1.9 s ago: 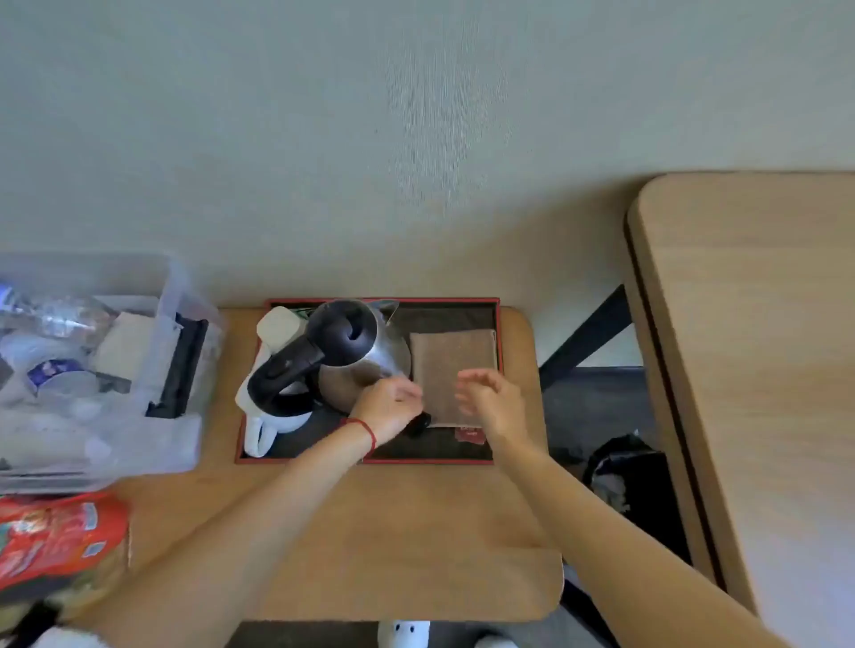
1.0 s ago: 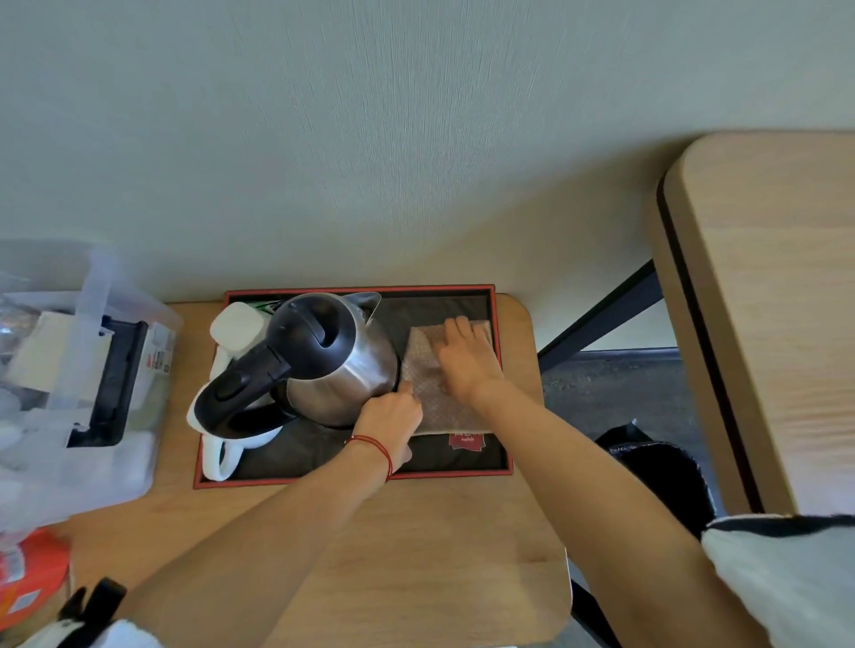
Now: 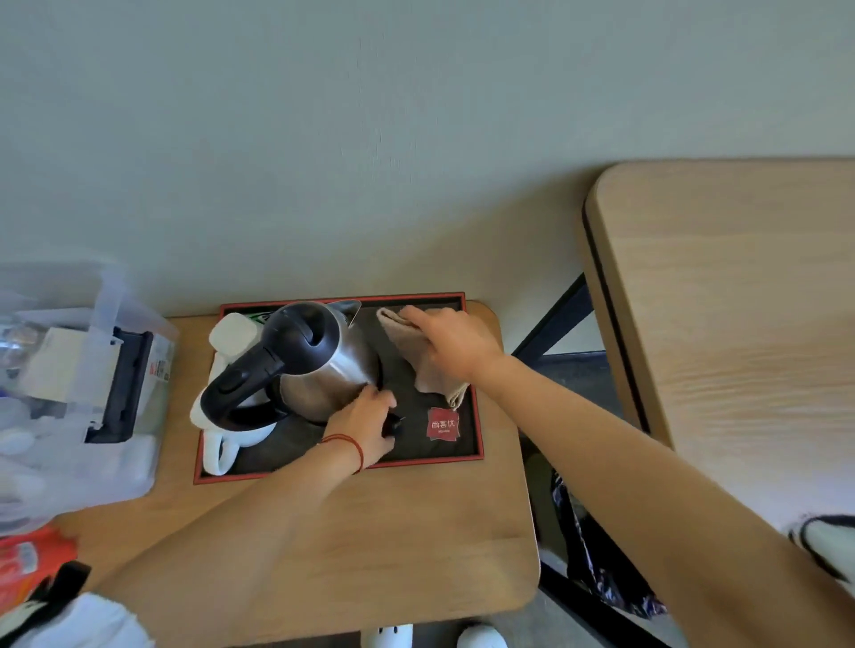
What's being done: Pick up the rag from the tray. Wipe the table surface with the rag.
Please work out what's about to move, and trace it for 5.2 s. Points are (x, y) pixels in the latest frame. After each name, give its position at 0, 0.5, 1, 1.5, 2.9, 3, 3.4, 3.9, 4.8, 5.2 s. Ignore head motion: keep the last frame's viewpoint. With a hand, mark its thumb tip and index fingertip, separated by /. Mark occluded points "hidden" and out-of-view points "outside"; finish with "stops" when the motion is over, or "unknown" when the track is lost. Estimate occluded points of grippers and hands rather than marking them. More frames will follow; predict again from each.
folded beige rag: (425, 353) hidden hidden hidden outside outside outside outside outside outside
left hand: (395, 430)/(394, 396) (759, 348)/(832, 301) unknown

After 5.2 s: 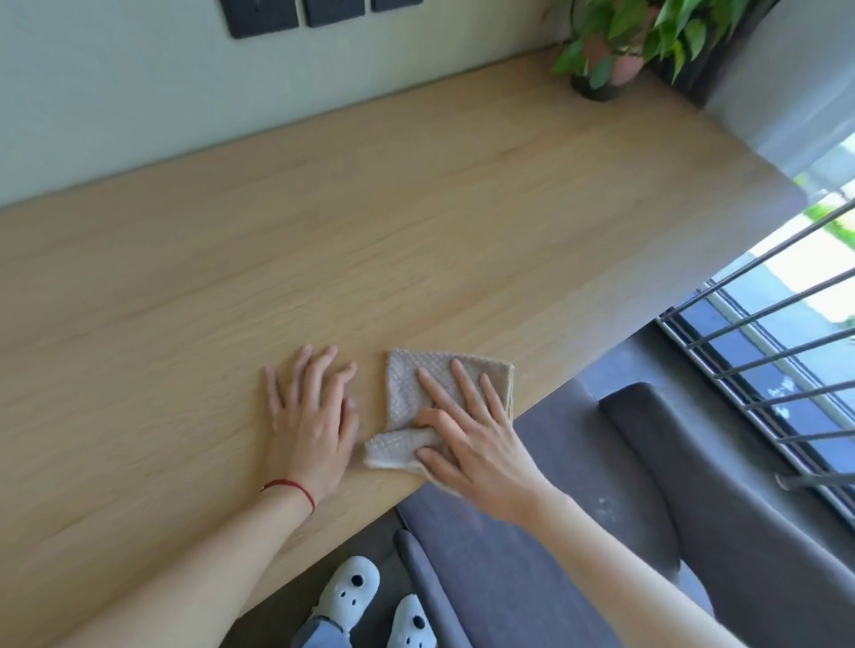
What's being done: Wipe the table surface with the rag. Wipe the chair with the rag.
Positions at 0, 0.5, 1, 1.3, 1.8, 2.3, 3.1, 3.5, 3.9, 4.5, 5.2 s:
folded beige rag: (441, 406) (433, 353) (512, 363) (450, 424) (443, 418) (507, 472) (690, 593) (664, 538) (615, 535) (634, 533) (611, 517)
left hand: (347, 402)/(351, 378) (337, 404)/(347, 386) (340, 404)/(347, 380) (337, 403)/(346, 374) (369, 398)/(362, 394) (519, 463)/(497, 432) (540, 622)/(535, 623) (509, 606)/(494, 620) stops
right hand: (415, 451)/(422, 422) (392, 385)/(405, 360) (474, 384)/(487, 367) (452, 405)/(450, 383) (449, 406)/(448, 396) (494, 519)/(526, 432) (688, 576)/(700, 555) (668, 529)/(682, 513) (607, 531)/(597, 516) (639, 533)/(627, 515) (617, 522)/(601, 498)

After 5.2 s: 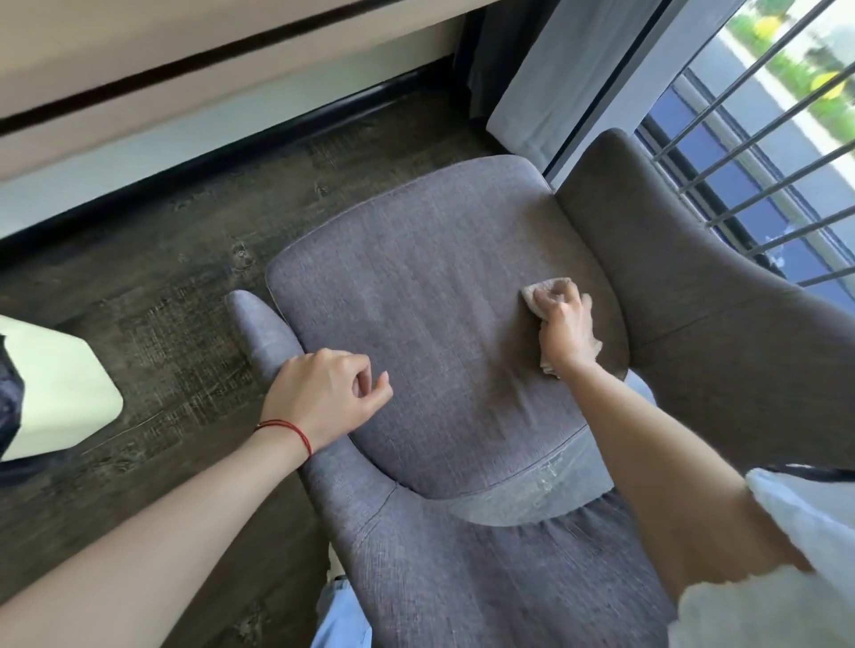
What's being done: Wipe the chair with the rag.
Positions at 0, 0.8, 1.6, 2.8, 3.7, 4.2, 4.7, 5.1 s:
folded beige rag: (546, 310) (529, 318) (610, 370) outside outside outside outside outside
left hand: (387, 375)/(356, 393) (387, 374)/(353, 396) (397, 391)/(386, 398) outside outside outside outside outside
right hand: (552, 313)/(538, 291) (523, 318)/(509, 304) (622, 324)/(617, 309) outside outside outside outside outside

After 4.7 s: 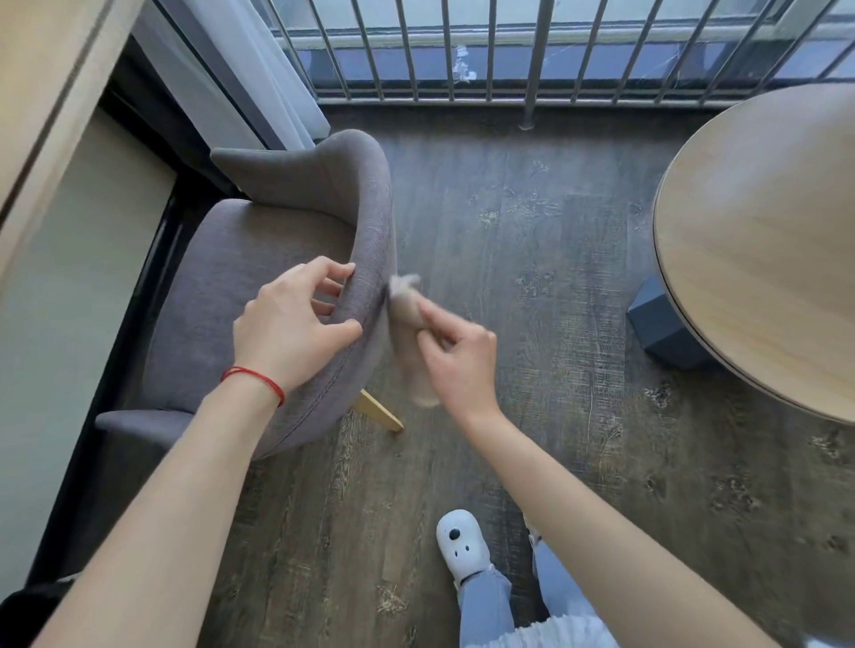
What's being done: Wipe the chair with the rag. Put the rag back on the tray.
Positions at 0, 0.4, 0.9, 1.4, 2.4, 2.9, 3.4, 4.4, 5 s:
folded beige rag: (412, 339) (398, 338) (387, 294) outside hidden hidden outside outside outside
left hand: (361, 321)/(358, 275) (359, 322)/(360, 275) (414, 238)/(388, 247) unknown
right hand: (425, 333)/(412, 295) (411, 339)/(405, 297) (401, 326)/(381, 277) outside unknown

